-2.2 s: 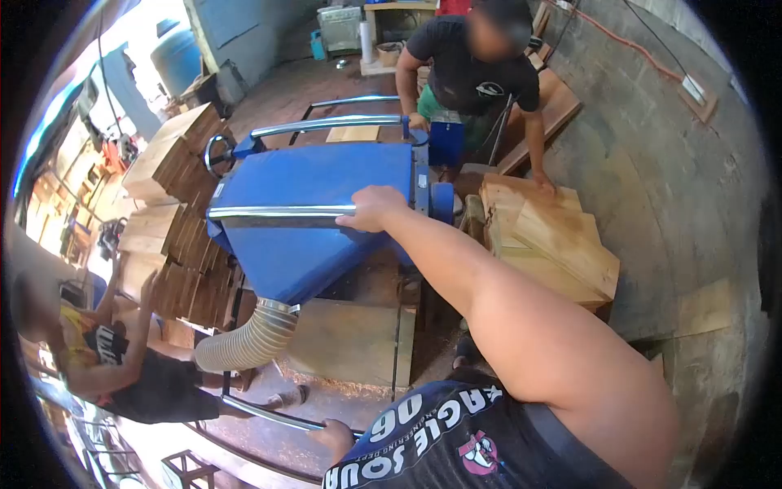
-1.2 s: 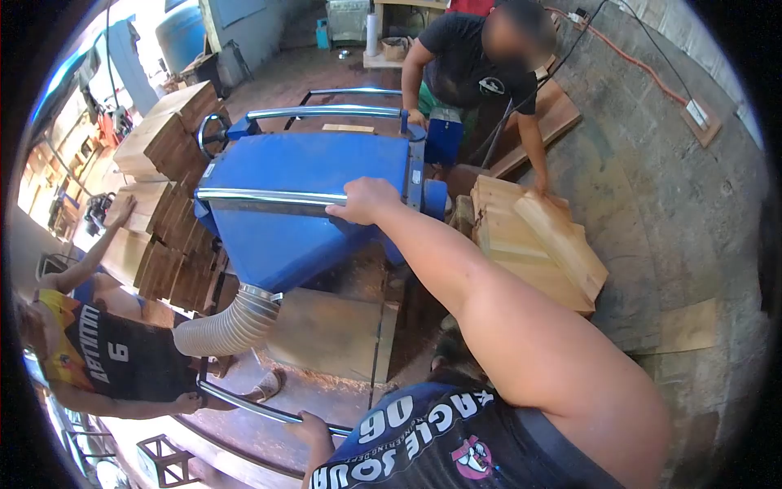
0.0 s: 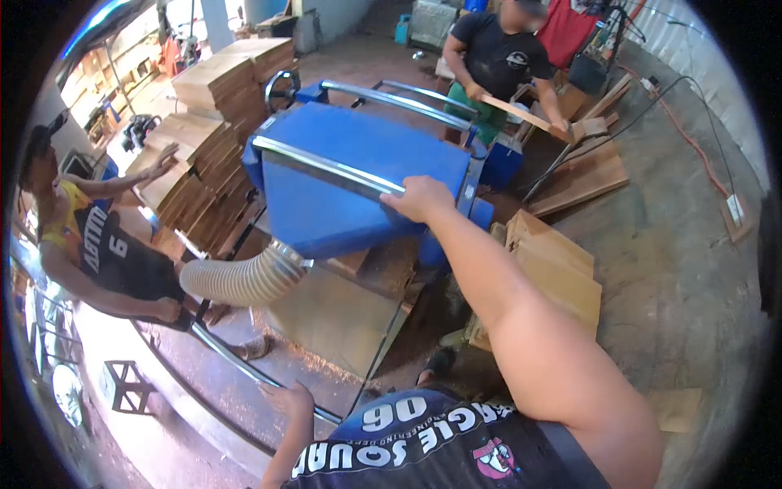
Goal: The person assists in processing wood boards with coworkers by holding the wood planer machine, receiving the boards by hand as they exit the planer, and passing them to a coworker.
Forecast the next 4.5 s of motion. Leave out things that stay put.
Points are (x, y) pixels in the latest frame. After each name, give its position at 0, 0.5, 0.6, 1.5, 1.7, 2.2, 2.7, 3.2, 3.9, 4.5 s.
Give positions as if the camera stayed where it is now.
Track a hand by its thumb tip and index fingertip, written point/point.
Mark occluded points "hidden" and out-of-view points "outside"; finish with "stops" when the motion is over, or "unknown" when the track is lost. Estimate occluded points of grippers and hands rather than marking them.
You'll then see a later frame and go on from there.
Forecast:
knotty light wooden board: (348, 260) (348, 260) (348, 260) (330, 282) (327, 284) (322, 291) (312, 295) (317, 306) (308, 312) (301, 329)
left hand: (294, 382)/(263, 378) (402, 313)/(382, 308) (385, 282)/(375, 291) (348, 263)/(357, 279) (326, 279)/(350, 267) (314, 300)/(343, 297) (343, 296)/(352, 298) (344, 276)/(355, 278) (338, 299)/(339, 294) (311, 347)/(315, 340)

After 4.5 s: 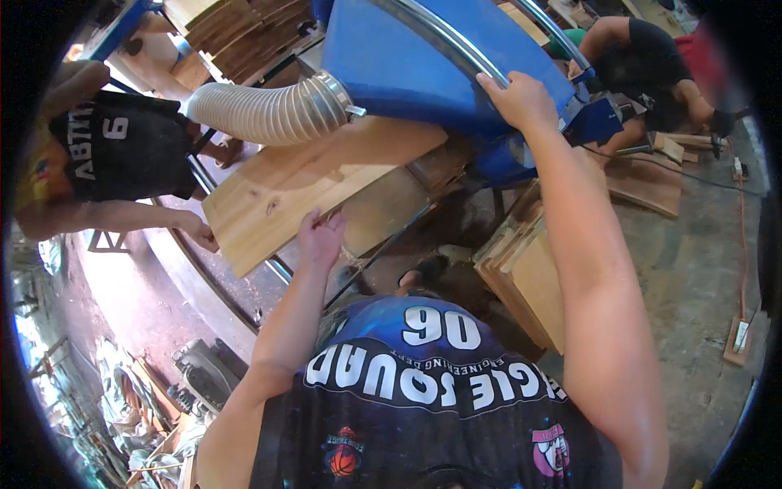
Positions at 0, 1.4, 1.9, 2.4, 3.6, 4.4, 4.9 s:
left hand: (316, 211)/(323, 203) (316, 271)/(314, 268) (317, 274)/(313, 270) (317, 275)/(314, 270) (315, 276)/(310, 271) (315, 275)/(310, 270) (362, 238)/(349, 235)

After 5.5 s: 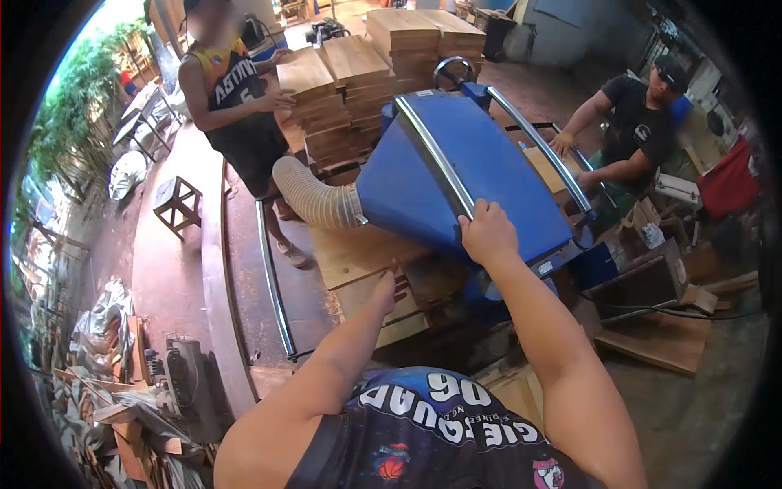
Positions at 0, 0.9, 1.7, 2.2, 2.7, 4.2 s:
light wooden board: (364, 253) (350, 254) (338, 260) (265, 277) (144, 222) (144, 222)
left hand: (393, 259)/(398, 267) (360, 261)/(369, 259) (326, 276)/(335, 272) (233, 302)/(240, 294) (142, 284)/(147, 272) (290, 323)/(280, 322)
right hand: (463, 218)/(481, 210) (457, 223)/(475, 188) (455, 224)/(477, 189) stops

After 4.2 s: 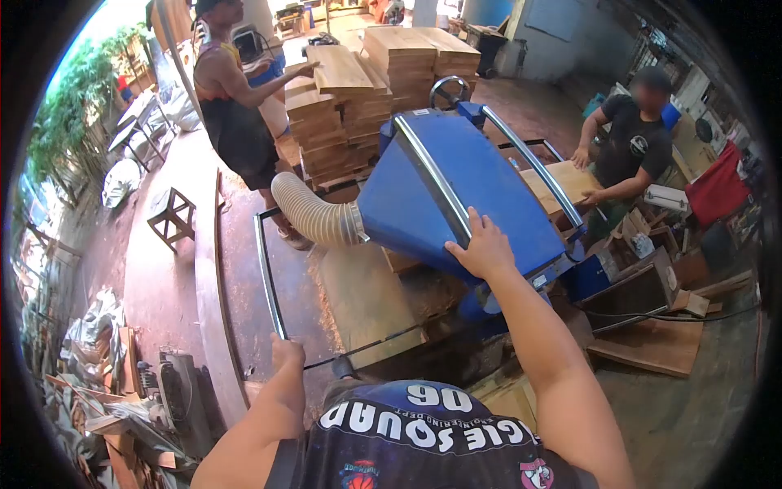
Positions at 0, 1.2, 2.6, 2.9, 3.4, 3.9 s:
light wooden board: (401, 259) (401, 259) (343, 262) (346, 264) (335, 267) (330, 267)
left hand: (290, 339)/(279, 338) (290, 339)/(278, 339) (384, 268)/(386, 274) (391, 264)/(394, 269) (380, 277)/(382, 273) (360, 279)/(364, 275)
right hand: (451, 243)/(476, 207) (451, 240)/(474, 207) (463, 227)/(482, 210) stops

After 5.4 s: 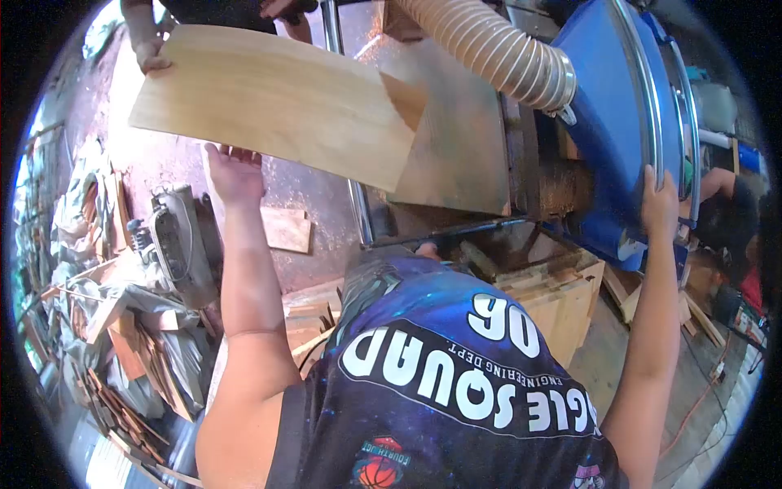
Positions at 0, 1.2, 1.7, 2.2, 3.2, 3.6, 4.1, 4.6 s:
pale wooden board with a knot: hidden (562, 160) (562, 160) (562, 160) (527, 141) (507, 128) (511, 129) (489, 125)
left hand: (206, 147)/(231, 131) (371, 187)/(354, 177) (373, 183)/(348, 179) (342, 266)/(331, 268) (284, 221)/(281, 218) (275, 174)/(269, 166) (317, 182)/(309, 178) (317, 167)/(312, 167)
right hand: (651, 166)/(657, 171) (645, 174)/(664, 178) (525, 347)/(521, 302) (522, 321)/(482, 303) (519, 161)/(497, 160) (513, 138)/(505, 136) (524, 135)/(510, 133) (524, 133)/(513, 133)

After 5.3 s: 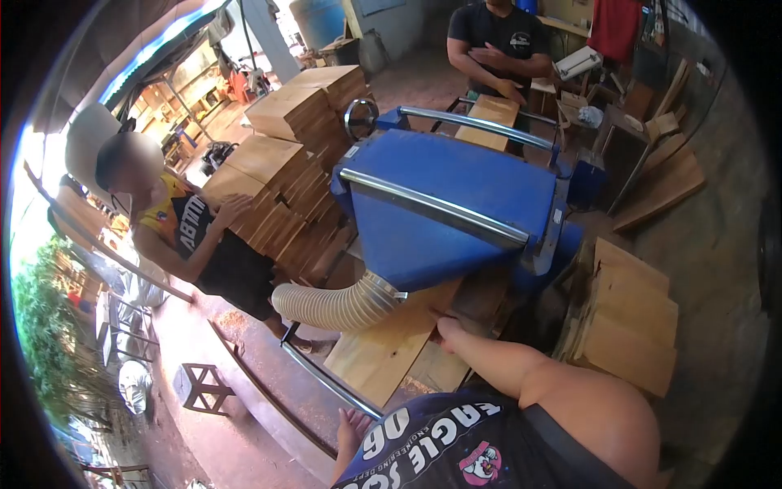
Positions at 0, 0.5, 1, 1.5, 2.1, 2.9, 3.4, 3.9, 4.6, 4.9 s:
pale wooden board with a knot: (391, 342) (389, 347) (385, 361) (353, 416) (358, 443) (276, 384) (234, 359) (202, 319) (202, 319) hidden
left hand: (338, 409)/(354, 410) (336, 400)/(352, 401) (336, 410)/(346, 416) (318, 476)/(324, 479) outside (231, 352)/(249, 339) (142, 356)/(164, 331) (229, 450)/(252, 438) (387, 388)/(384, 392) (400, 402)/(390, 410)
right hand: (429, 308)/(426, 313) (433, 297)/(430, 303) (420, 348)/(415, 350) (415, 352)/(415, 354) (366, 375)/(372, 383) (292, 375)/(294, 365) (223, 316)/(232, 309) (341, 424)/(337, 422) (516, 265)/(516, 235) (495, 249)/(491, 214)

